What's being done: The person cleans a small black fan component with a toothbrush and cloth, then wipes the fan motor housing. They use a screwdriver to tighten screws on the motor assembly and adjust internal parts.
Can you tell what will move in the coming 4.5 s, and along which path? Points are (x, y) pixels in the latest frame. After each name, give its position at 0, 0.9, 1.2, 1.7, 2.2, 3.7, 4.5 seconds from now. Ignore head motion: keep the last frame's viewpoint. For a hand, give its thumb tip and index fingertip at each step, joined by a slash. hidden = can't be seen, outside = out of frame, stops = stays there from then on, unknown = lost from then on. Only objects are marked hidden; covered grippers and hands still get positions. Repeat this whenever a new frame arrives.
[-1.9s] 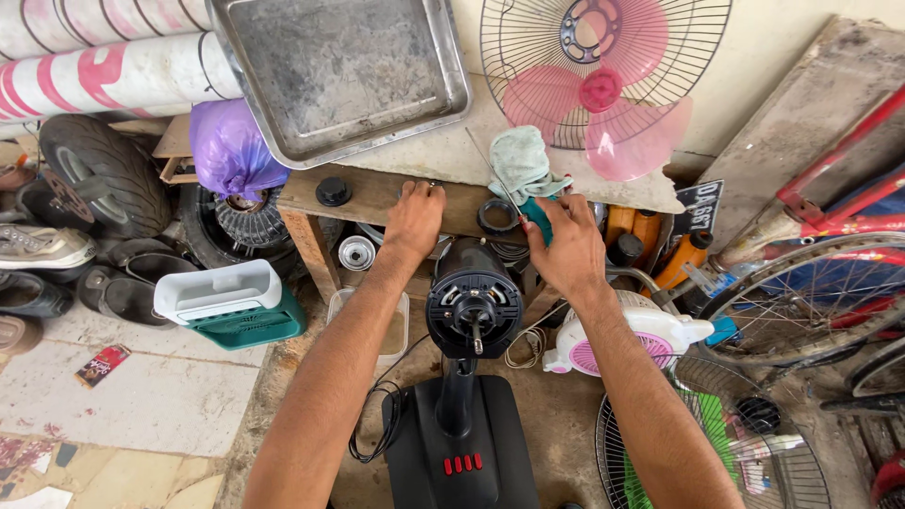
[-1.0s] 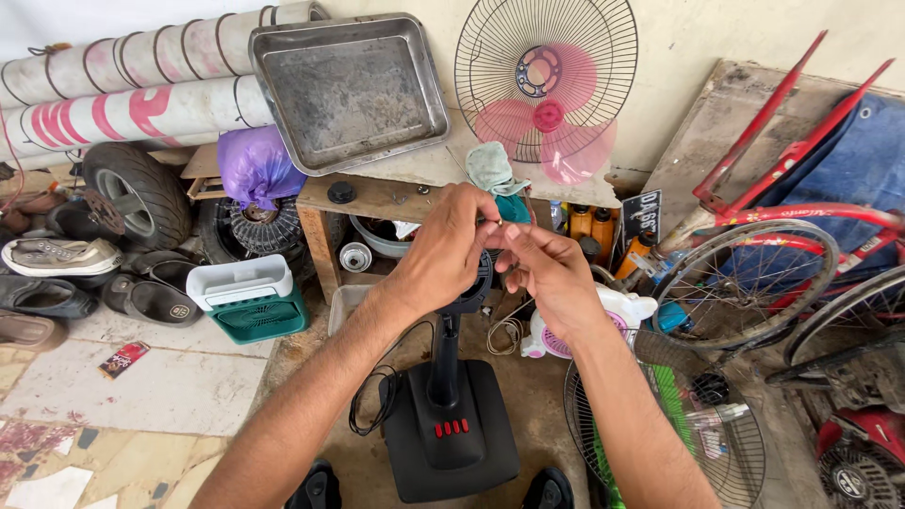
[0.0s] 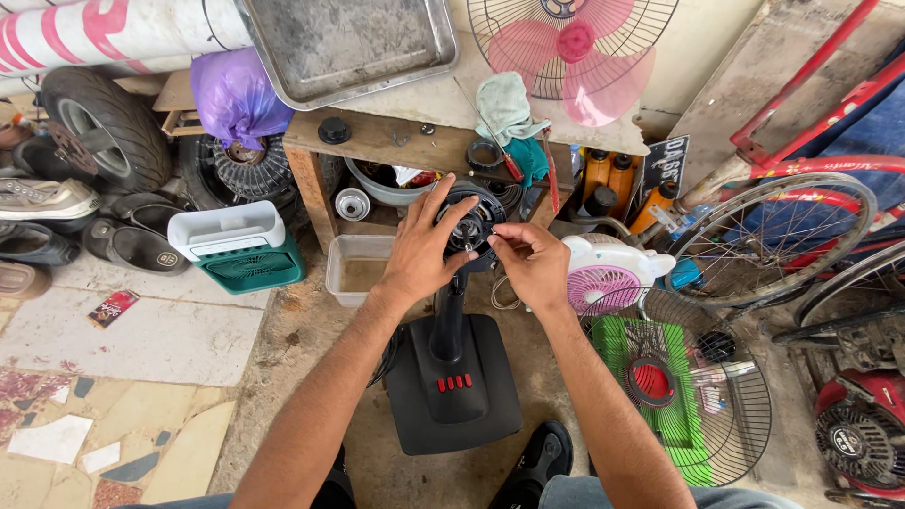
red-handled screwdriver: (495, 139) (495, 139) (495, 139) (495, 139) (495, 139) (603, 290) (514, 313)
left hand: (474, 259)/(475, 196) (467, 257)/(473, 200) (467, 258)/(473, 200) (467, 259)/(474, 202) (468, 258)/(473, 202) (459, 257)/(419, 220) (489, 259)/(502, 257)
right hand: (494, 238)/(499, 228) (485, 237)/(486, 229) (490, 238)/(486, 225) (486, 240)/(487, 229) (493, 239)/(497, 231) (617, 313)/(632, 284) (517, 376)/(519, 349)

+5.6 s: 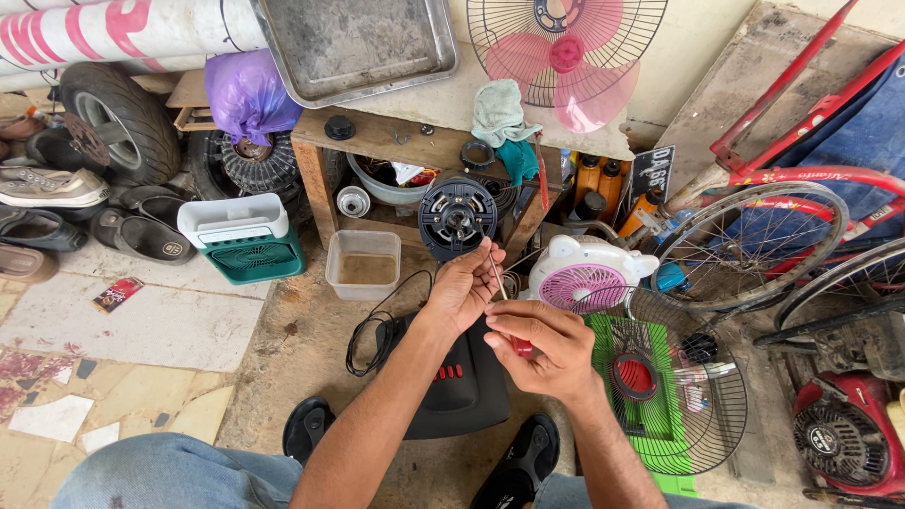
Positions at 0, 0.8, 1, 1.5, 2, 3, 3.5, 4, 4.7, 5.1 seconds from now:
red-handled screwdriver: (505, 296) (505, 286) (503, 285) (496, 280) (505, 278) (511, 263) (520, 271) (519, 275) (509, 272) (509, 264)
left hand: (484, 241)/(492, 248) (483, 262)/(515, 272) (492, 264)/(507, 269) (486, 259)/(490, 287) (528, 293)/(521, 284) (481, 262)/(492, 196) (468, 243)/(493, 198) stops
right hand: (488, 336)/(492, 322) (480, 334)/(536, 323) (479, 331)/(530, 312) (495, 337)/(515, 319) (501, 304)/(548, 323) (507, 296)/(528, 289) (510, 286)/(544, 283) (514, 296)/(541, 293) (513, 298)/(534, 296) (543, 316)/(532, 286)

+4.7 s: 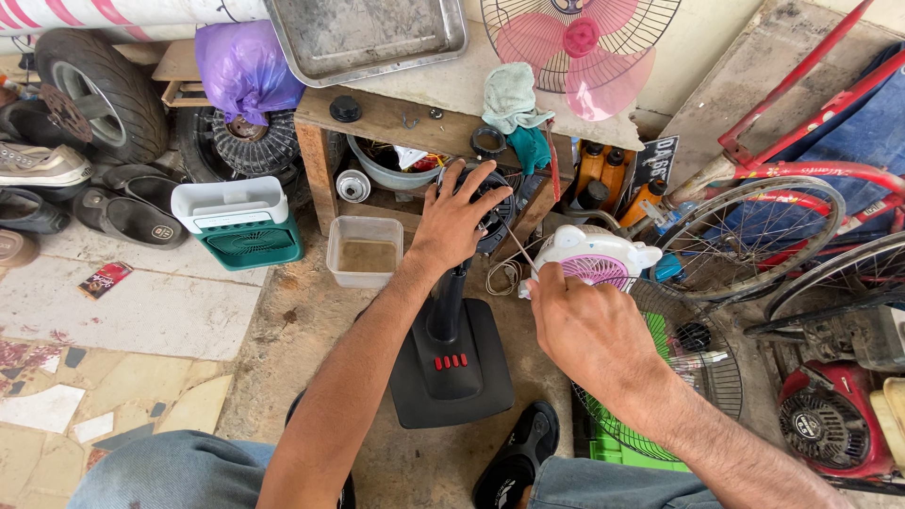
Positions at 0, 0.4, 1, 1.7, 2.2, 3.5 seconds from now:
red-handled screwdriver: (532, 264) (531, 257) (525, 256) (523, 247) (526, 256) (495, 115)
left hand: (481, 235)/(507, 190) (482, 234)/(508, 190) (479, 237)/(505, 193) (479, 234)/(507, 191) (481, 234)/(507, 191) (455, 155)/(451, 134)
right hand: (535, 290)/(554, 289) (564, 308)/(553, 279) (550, 295)/(553, 287) (538, 285)/(538, 265) (547, 295)/(547, 277) (510, 136)/(514, 132)

